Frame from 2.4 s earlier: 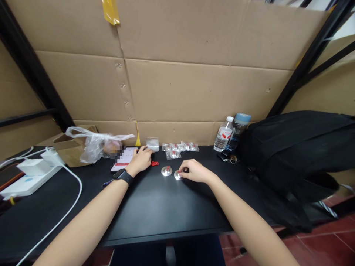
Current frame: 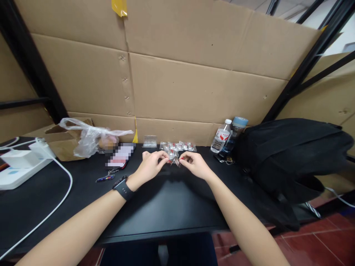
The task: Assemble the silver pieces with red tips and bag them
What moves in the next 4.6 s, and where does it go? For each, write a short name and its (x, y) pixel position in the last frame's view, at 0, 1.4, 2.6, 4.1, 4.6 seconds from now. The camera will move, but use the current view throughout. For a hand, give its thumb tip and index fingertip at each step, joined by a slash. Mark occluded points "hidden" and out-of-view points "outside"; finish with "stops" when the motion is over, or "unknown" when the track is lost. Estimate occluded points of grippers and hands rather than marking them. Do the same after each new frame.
left hand: (169, 158)/(168, 160) (172, 173)/(176, 167) (174, 180)/(182, 176) (170, 165)/(169, 166) (169, 166)/(172, 165)
right hand: (180, 161)/(180, 162) (184, 173)/(181, 165) (183, 176)/(182, 170) (184, 163)/(185, 161) (183, 166)/(177, 159)

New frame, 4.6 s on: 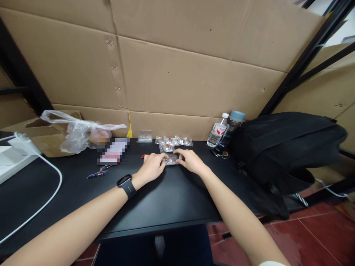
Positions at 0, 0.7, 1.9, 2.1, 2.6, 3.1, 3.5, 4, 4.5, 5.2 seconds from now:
small clear zip bag: (172, 159) (170, 158) (181, 149) stops
silver disc: hidden hidden (189, 160) (189, 160) (180, 153) (172, 154) (167, 154) stops
small red tip: hidden hidden (150, 156) (153, 153) (160, 157) (162, 155) (165, 155) hidden hidden (168, 157)
left hand: (165, 161)/(168, 160) (164, 159)/(165, 160) (149, 154)/(148, 156) (152, 154)/(153, 155) (158, 157)/(161, 157) (164, 157)/(161, 152) (164, 155)/(164, 156) (164, 155)/(166, 155) (165, 155)/(166, 156) (167, 157)/(168, 157)
right hand: (179, 161)/(173, 154) (175, 157)/(173, 159) (190, 165)/(187, 157) (190, 164)/(188, 155) (178, 162)/(178, 151) (171, 163)/(172, 150) (169, 162)/(170, 151) (167, 162)/(170, 151) (167, 162)/(172, 154) (170, 159)/(170, 160)

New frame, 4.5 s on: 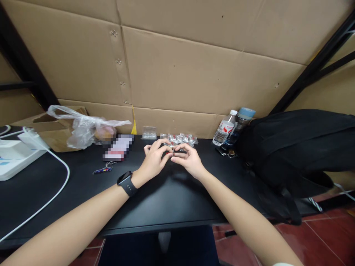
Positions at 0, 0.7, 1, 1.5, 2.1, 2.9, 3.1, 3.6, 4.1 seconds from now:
silver disc: (172, 151) (174, 153) (175, 160) (176, 168) stops
silver disc: hidden hidden hidden hidden (195, 158) (175, 151) (173, 152) (174, 152) (176, 154)
small red tip: hidden (174, 155) (177, 160) (178, 166) (176, 168) stops
small red tip: hidden hidden hidden (153, 153) (157, 155) (172, 152) (173, 152) (175, 154) (176, 155)
left hand: (170, 153)/(171, 154) (172, 155)/(173, 155) (174, 161)/(175, 154) (156, 155)/(161, 149) (157, 153)/(156, 155) (173, 153)/(174, 155) stops
right hand: (172, 161)/(177, 152) (175, 157)/(175, 158) (176, 160)/(176, 161) (180, 165)/(180, 166) (196, 163)/(191, 157) (177, 160)/(176, 149) (174, 161)/(175, 151) (175, 158)/(175, 155) (176, 157)/(177, 159)

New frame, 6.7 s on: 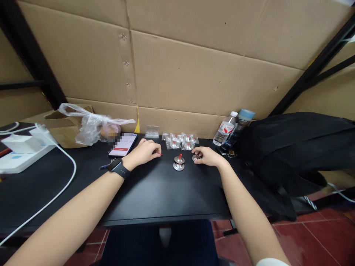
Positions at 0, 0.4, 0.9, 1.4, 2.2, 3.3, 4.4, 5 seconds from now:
silver disc: (179, 166) (179, 166) (179, 166) (179, 166) (180, 170) (175, 151) hidden hidden
silver disc: (179, 160) (179, 160) (179, 160) (179, 159) (188, 159) (182, 151) (178, 150) (187, 146)
small red tip: hidden hidden hidden hidden (179, 168) hidden (173, 151) hidden
small red tip: (180, 156) (180, 156) (180, 156) (180, 156) (189, 156) hidden (182, 151) (191, 145)
left hand: (160, 154)/(159, 155) (161, 158)/(160, 159) (155, 146)/(156, 145) (158, 145)/(159, 143) (179, 165)/(180, 166) (174, 150)/(173, 153) (169, 144)/(168, 145) (152, 139)/(156, 137)
right hand: (195, 163)/(192, 154) (195, 162)/(192, 156) (196, 163)/(192, 157) (182, 159)/(175, 155) (192, 158)/(190, 159) (186, 151)/(186, 153) (176, 157)/(175, 146) (186, 153)/(184, 141)

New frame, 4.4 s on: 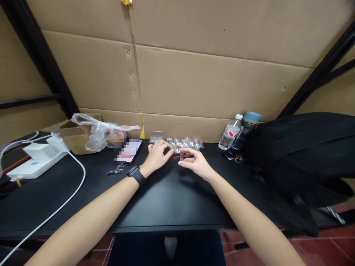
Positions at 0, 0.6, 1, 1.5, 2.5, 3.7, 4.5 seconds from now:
silver disc: (181, 155) (190, 151) (196, 153) (194, 168) (188, 170) (185, 163) hidden
small red tip: (186, 156) (194, 149) (200, 152) (196, 164) (190, 166) hidden hidden
small clear zip bag: (156, 137) (160, 139) (185, 159) (183, 162) stops
left hand: (172, 150)/(171, 151) (156, 145)/(160, 142) (183, 172)/(182, 170) (183, 179)/(186, 174) (180, 183)/(187, 178) (175, 181)/(185, 182) (175, 167)/(173, 167)
right hand: (179, 162)/(178, 151) (189, 158)/(187, 146) (194, 159)/(192, 145) (195, 176)/(195, 170) (189, 177)/(191, 171) (184, 166)/(186, 161) (188, 168)/(188, 168)

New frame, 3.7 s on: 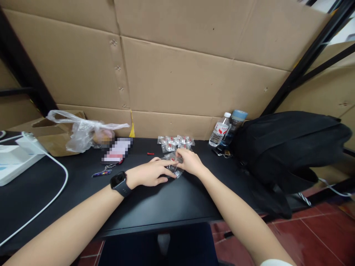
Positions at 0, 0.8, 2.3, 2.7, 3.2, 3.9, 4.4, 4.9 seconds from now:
silver disc: (195, 162) (195, 162) (195, 162) (195, 162) (195, 162) (194, 163) (189, 151) (170, 152)
small red tip: (153, 162) (153, 162) (153, 162) (153, 162) (153, 162) (153, 162) (162, 155) (168, 154)
small clear zip bag: (174, 160) (173, 160) (173, 154) (185, 144) (194, 150) (195, 150) hidden hidden
small clear zip bag: (177, 172) (177, 172) (177, 172) (177, 172) (178, 163) (177, 160) (177, 160) hidden
left hand: (167, 179)/(177, 180) (167, 165)/(165, 165) (165, 152)/(166, 155) (170, 158)/(168, 153) (173, 171)/(176, 168) (148, 162)/(150, 156) (164, 156)/(160, 157) (169, 153)/(169, 154)
right hand: (176, 164)/(178, 158) (180, 166)/(180, 165) (176, 158)/(173, 152) (187, 145)/(187, 145) (198, 148)/(199, 147) (196, 168)/(192, 160) (188, 158)/(185, 148) (171, 162)/(174, 150)

